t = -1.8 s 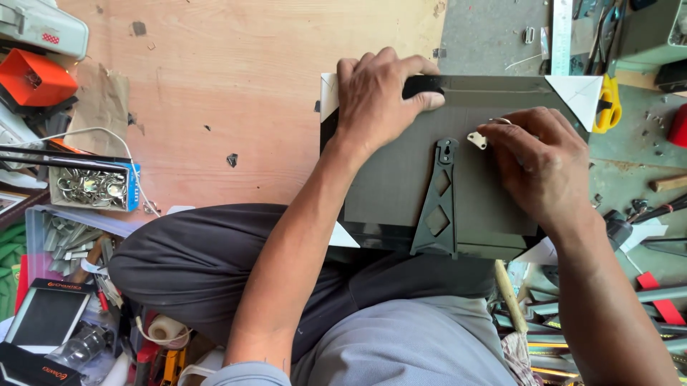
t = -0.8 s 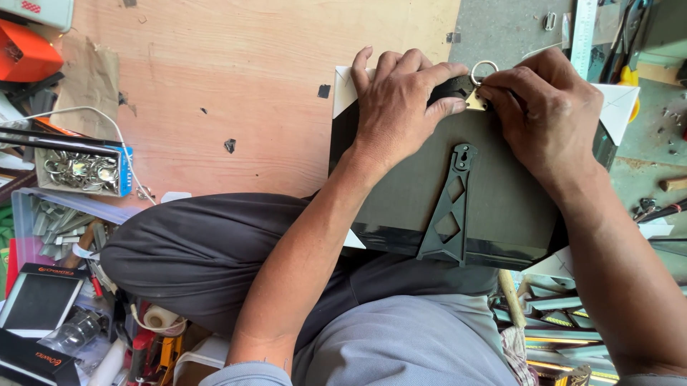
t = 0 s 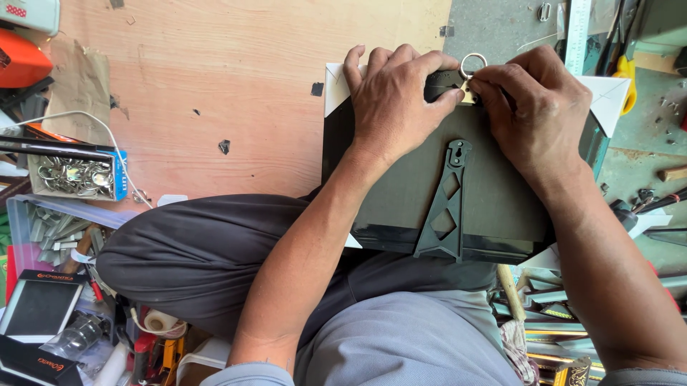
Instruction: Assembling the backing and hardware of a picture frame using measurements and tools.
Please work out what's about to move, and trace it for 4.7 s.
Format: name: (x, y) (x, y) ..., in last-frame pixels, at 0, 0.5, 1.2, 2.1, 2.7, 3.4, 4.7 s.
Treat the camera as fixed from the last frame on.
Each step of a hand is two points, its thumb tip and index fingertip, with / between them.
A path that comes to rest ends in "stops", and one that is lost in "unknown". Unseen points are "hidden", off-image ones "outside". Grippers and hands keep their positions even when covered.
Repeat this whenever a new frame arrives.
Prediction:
left hand: (461, 97)/(453, 68) (460, 96)/(451, 68) (462, 100)/(450, 72) (459, 98)/(450, 74) (459, 99)/(447, 74) (456, 102)/(443, 77) (463, 103)/(453, 72)
right hand: (483, 82)/(484, 76) (470, 120)/(472, 98) (495, 127)/(493, 99) (634, 163)/(639, 166) (646, 159)/(673, 138) (681, 134)/outside (496, 95)/(503, 77)

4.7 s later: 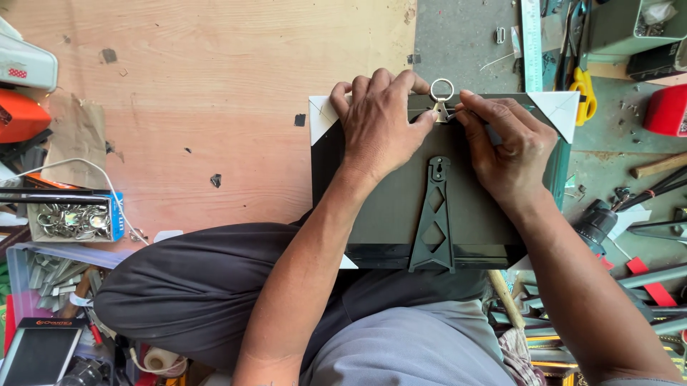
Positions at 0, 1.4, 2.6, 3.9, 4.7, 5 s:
black picture frame with white corners: (438, 180) (436, 179) (431, 178) (440, 182) (460, 181) (458, 181)
metal ring hanger: (441, 102) (438, 94) (427, 91) (443, 104) stops
wooden-handled hammer: (506, 299) (512, 302) hidden hidden (593, 250) (593, 250)
thin metal nail: (452, 114) hidden hidden (468, 147) hidden hidden
left hand: (436, 121)/(424, 92) (453, 119)/(455, 108) (445, 115)/(450, 103) (441, 115)/(436, 104) (441, 119)/(443, 93) (438, 118)/(437, 94)
right hand: (462, 111)/(466, 95) (496, 273)/(498, 256) unknown

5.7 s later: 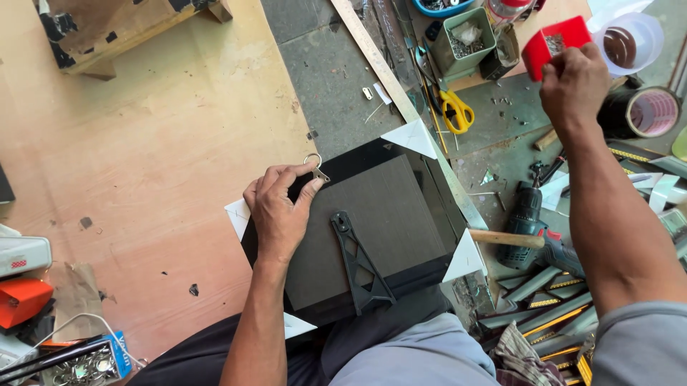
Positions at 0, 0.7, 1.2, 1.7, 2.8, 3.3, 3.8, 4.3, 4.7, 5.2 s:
black picture frame with white corners: (357, 227) (354, 223) (355, 227) (358, 228) (341, 225) (333, 216) (338, 222) stops
red plastic bin of screws: (556, 45) (543, 37) (543, 37) (543, 37) (543, 37) (543, 37) (543, 37) (543, 37) hidden hidden
right hand: (553, 71)/(555, 68) (536, 112)/(536, 107) (524, 109)/(526, 107) (544, 121)/(541, 118) unknown

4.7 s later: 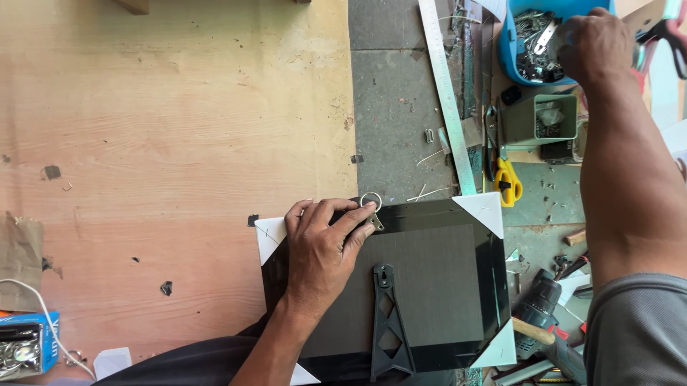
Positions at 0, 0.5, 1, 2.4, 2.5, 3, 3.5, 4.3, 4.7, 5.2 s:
black picture frame with white corners: (386, 287) (383, 288) (382, 273) (373, 277) (373, 277) (371, 276) (366, 281) (374, 279) stops
metal ring hanger: (372, 212) (369, 213) (366, 200) stops
wooden-handled hammer: (534, 331) (534, 331) (534, 331) hidden hidden hidden hidden (540, 273) (501, 254) (451, 243)
left hand: (372, 229)/(372, 209) (368, 230)/(369, 209) (363, 219)/(366, 195) (367, 224)/(368, 203) (368, 224)/(368, 203) (374, 223)/(373, 213) (376, 227)/(371, 221) stops
right hand: (571, 45)/(562, 37) (549, 47)/(551, 45) unknown

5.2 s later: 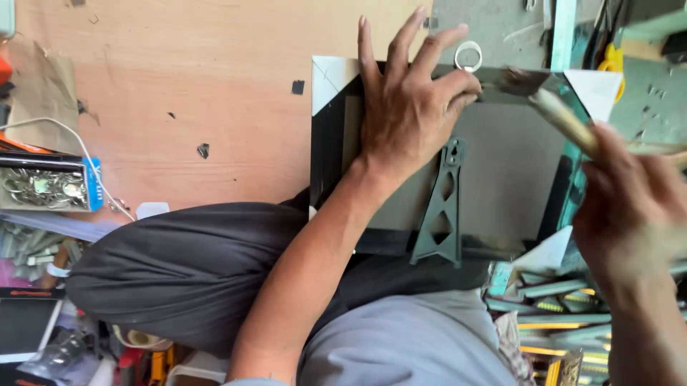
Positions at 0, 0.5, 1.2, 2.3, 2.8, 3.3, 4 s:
black picture frame with white corners: (453, 161) (463, 171) (461, 171) (457, 165) (454, 164) stops
metal ring hanger: (468, 64) (470, 77) (472, 78) (463, 71) stops
wooden-handled hammer: (569, 123) (673, 184) hidden hidden hidden hidden hidden
left hand: (473, 96)/(471, 93) (474, 98)/(473, 92) (463, 99)/(477, 62) (461, 99)/(468, 67) stops
right hand: (592, 177)/(593, 144) (647, 177)/(639, 187) (629, 154)/(631, 139) (475, 94)/(479, 88) (477, 95)/(486, 95) (481, 96)/(489, 99) (472, 93)/(480, 94)

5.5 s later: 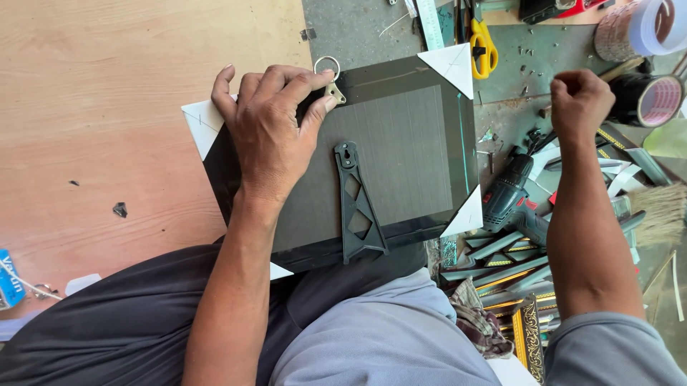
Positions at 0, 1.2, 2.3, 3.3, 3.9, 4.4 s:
black picture frame with white corners: (343, 163) (335, 176) (337, 165) (337, 166) (342, 168) (343, 168)
metal ring hanger: (331, 81) (322, 90) (316, 82) (315, 84) (320, 87) (323, 88)
small metal screw: hidden (510, 91) (322, 100) (320, 103) hidden hidden
right hand: (558, 84)/(560, 79) (529, 92)/(516, 86) (329, 104)/(327, 91) (332, 105)/(323, 94) (404, 89)/(394, 81) (464, 206)/(464, 187)

